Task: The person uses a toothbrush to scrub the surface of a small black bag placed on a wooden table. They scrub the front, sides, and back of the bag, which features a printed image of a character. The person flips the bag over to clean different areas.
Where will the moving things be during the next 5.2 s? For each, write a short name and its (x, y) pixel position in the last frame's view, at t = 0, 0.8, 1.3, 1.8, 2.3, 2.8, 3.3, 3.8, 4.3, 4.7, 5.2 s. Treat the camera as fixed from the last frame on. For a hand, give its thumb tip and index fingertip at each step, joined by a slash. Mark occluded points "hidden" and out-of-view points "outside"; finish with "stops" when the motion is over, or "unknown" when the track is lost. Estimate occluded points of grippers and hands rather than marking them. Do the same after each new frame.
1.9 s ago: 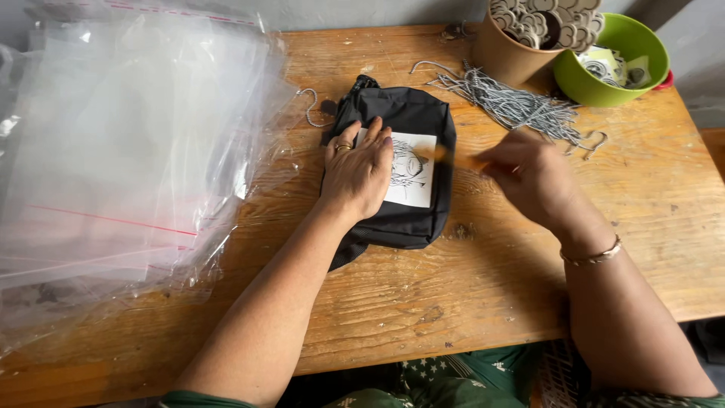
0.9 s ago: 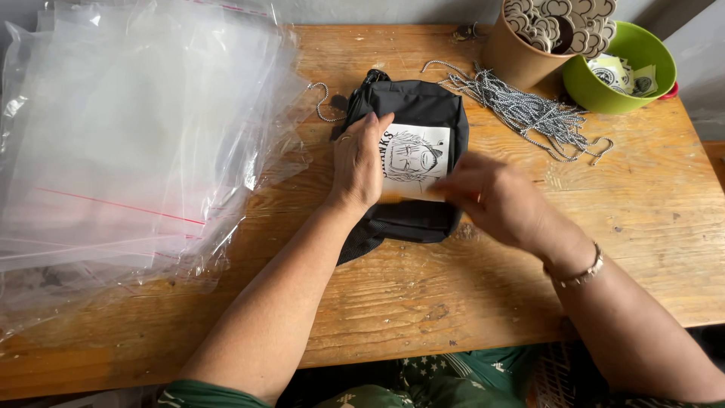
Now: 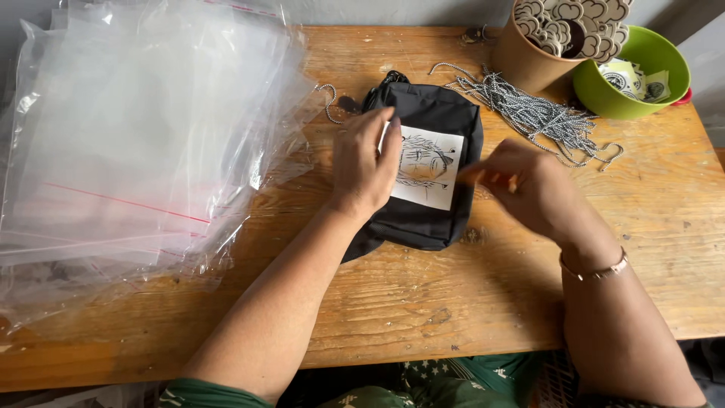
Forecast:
small black bag with character print: (416, 165) (408, 166) (422, 141) (426, 172) (431, 189) (442, 204) (447, 192) (445, 198) (441, 207) (435, 205) (444, 194)
orange toothbrush: (464, 177) (508, 137) (519, 126) (499, 120) (484, 139) (522, 120) (538, 107) (454, 177) (423, 224) (445, 165) (426, 205)
left hand: (396, 118)/(397, 106) (391, 116)/(387, 87) (369, 98)/(353, 127) (395, 117)/(390, 121) (406, 125)/(410, 126) (432, 144)/(428, 143) (410, 139)/(397, 117) (399, 131)/(409, 123) (400, 135)/(413, 130) (397, 130)/(411, 127) (398, 130)/(410, 126)
right hand: (481, 186)/(465, 175) (478, 170)/(484, 156) (488, 154)/(498, 148) (506, 149)/(518, 125) (493, 147)/(500, 139) (499, 153)/(506, 138) (509, 140)/(516, 125) (473, 182)/(468, 175) (436, 217)/(428, 216) (456, 169)/(448, 165) (444, 209)/(440, 196)

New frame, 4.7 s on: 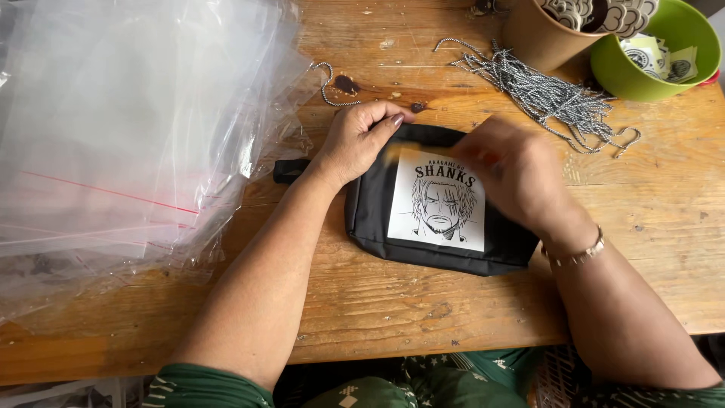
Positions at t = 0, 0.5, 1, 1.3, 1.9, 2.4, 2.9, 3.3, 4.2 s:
small black bag with character print: (439, 198) (451, 187) (462, 178) (472, 170) (468, 178) (602, 51) (476, 129) (435, 137) (435, 137)
orange toothbrush: (451, 154) (430, 196) (435, 170) (527, 120) (464, 157) (689, 57) (439, 159) (477, 114) (542, 122)
left hand: (401, 115)/(415, 113) (401, 115)/(414, 111) (395, 113)/(409, 116) (395, 115)/(409, 115) (403, 118)/(416, 116) (455, 111)/(473, 116) (475, 249)/(466, 179) (470, 227)/(454, 194) (443, 185)/(404, 132)
right hand: (463, 158)/(454, 154) (449, 201)/(445, 187) (449, 175)/(451, 165) (545, 135)/(550, 128) (479, 165)/(482, 154) (692, 94)/(707, 86) (456, 169)/(455, 165) (494, 133)/(500, 134) (549, 135)/(556, 128)

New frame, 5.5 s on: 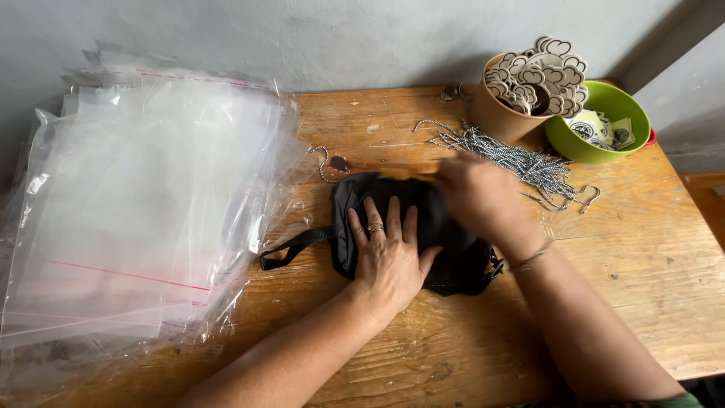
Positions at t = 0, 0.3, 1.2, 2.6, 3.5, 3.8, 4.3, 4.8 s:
orange toothbrush: (428, 177) (404, 196) (483, 193) (488, 211) (508, 171) (396, 203) (408, 188) (421, 172)
left hand: (439, 251)/(410, 209) (439, 252)/(406, 209) (427, 240)/(411, 201) (427, 241)/(413, 199) (442, 253)/(430, 215) stops
right hand: (437, 182)/(438, 178) (426, 198)/(427, 195) (495, 198)/(498, 192) (506, 211)/(502, 218) (507, 175)/(505, 169) (417, 204)/(407, 201) (439, 172)/(435, 171) (435, 175)/(433, 171)

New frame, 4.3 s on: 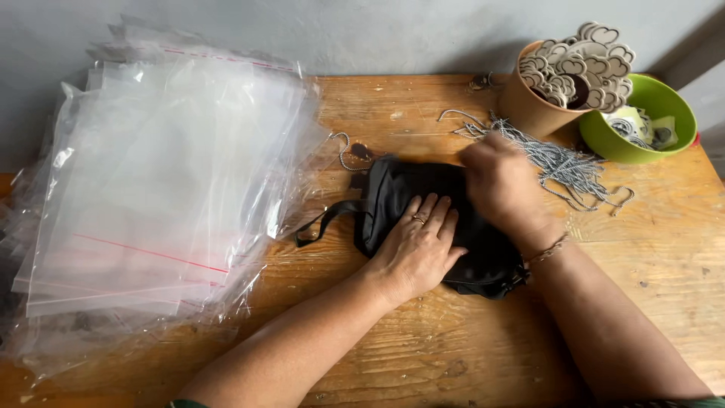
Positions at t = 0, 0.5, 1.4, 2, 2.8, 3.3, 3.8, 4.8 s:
small black bag with character print: (436, 224) (436, 224) (436, 224) (424, 207) (418, 194) (418, 195) (434, 200) (439, 225)
orange toothbrush: (432, 180) (447, 164) (415, 198) (519, 143) (479, 194) (552, 152) (521, 162) (511, 192)
left hand: (466, 251)/(455, 211) (468, 251)/(456, 211) (472, 252)/(456, 217) (429, 222)/(429, 208) (398, 197)/(386, 156) (437, 224)/(428, 204) (437, 227)/(397, 200) (457, 264)/(426, 196)
right hand: (465, 165)/(461, 164) (462, 168)/(460, 164) (435, 201)/(422, 193) (540, 157)/(537, 147) (492, 211)/(497, 205) (557, 171)/(573, 172) (526, 178)/(533, 171) (532, 200)/(530, 191)

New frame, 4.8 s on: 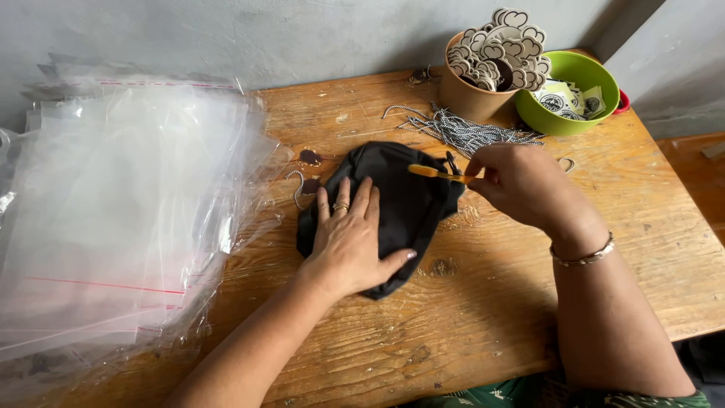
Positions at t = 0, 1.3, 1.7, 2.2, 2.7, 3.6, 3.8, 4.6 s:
small black bag with character print: (379, 218) (358, 200) stops
orange toothbrush: (453, 177) (423, 205) (419, 219) (424, 179) (410, 198) (451, 149) (443, 178) (430, 178)
left hand: (408, 253)/(374, 192) (387, 203)/(346, 177) (384, 204)/(343, 175) (390, 208)/(342, 171) (395, 213)/(344, 171) (391, 212)/(350, 170) (387, 215)/(347, 170) (391, 218)/(351, 171)
right hand: (472, 183)/(471, 174) (435, 206)/(425, 199) (430, 220)/(429, 213) (439, 183)/(437, 179) (418, 195)/(410, 191) (463, 158)/(460, 149) (464, 177)/(454, 170) (446, 183)/(442, 173)

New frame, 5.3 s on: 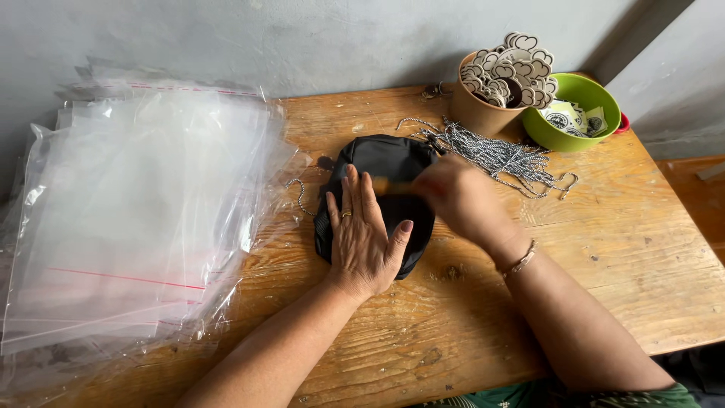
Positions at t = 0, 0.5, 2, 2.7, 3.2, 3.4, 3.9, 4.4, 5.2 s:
small black bag with character print: (379, 206) (379, 206) (442, 125) (392, 200) (398, 206) (398, 206) (398, 206) (398, 206) (391, 228)
orange toothbrush: (410, 187) (403, 167) (610, 125) (432, 178) (408, 183) (427, 155) (448, 145) (438, 151) (421, 162)
left hand: (412, 225)/(366, 177) (424, 232)/(359, 175) (337, 199)/(330, 167) (424, 239)/(393, 201) (429, 248)/(379, 210) (428, 251)/(383, 213) (429, 257)/(383, 217) (430, 259)/(383, 219) (420, 235)/(395, 193)
right hand: (421, 193)/(422, 187) (413, 170)/(416, 170) (503, 154)/(544, 145) (452, 183)/(445, 173) (429, 188)/(424, 180) (443, 164)/(435, 160) (461, 156)/(460, 149) (461, 158)/(460, 152) (440, 171)/(429, 163)

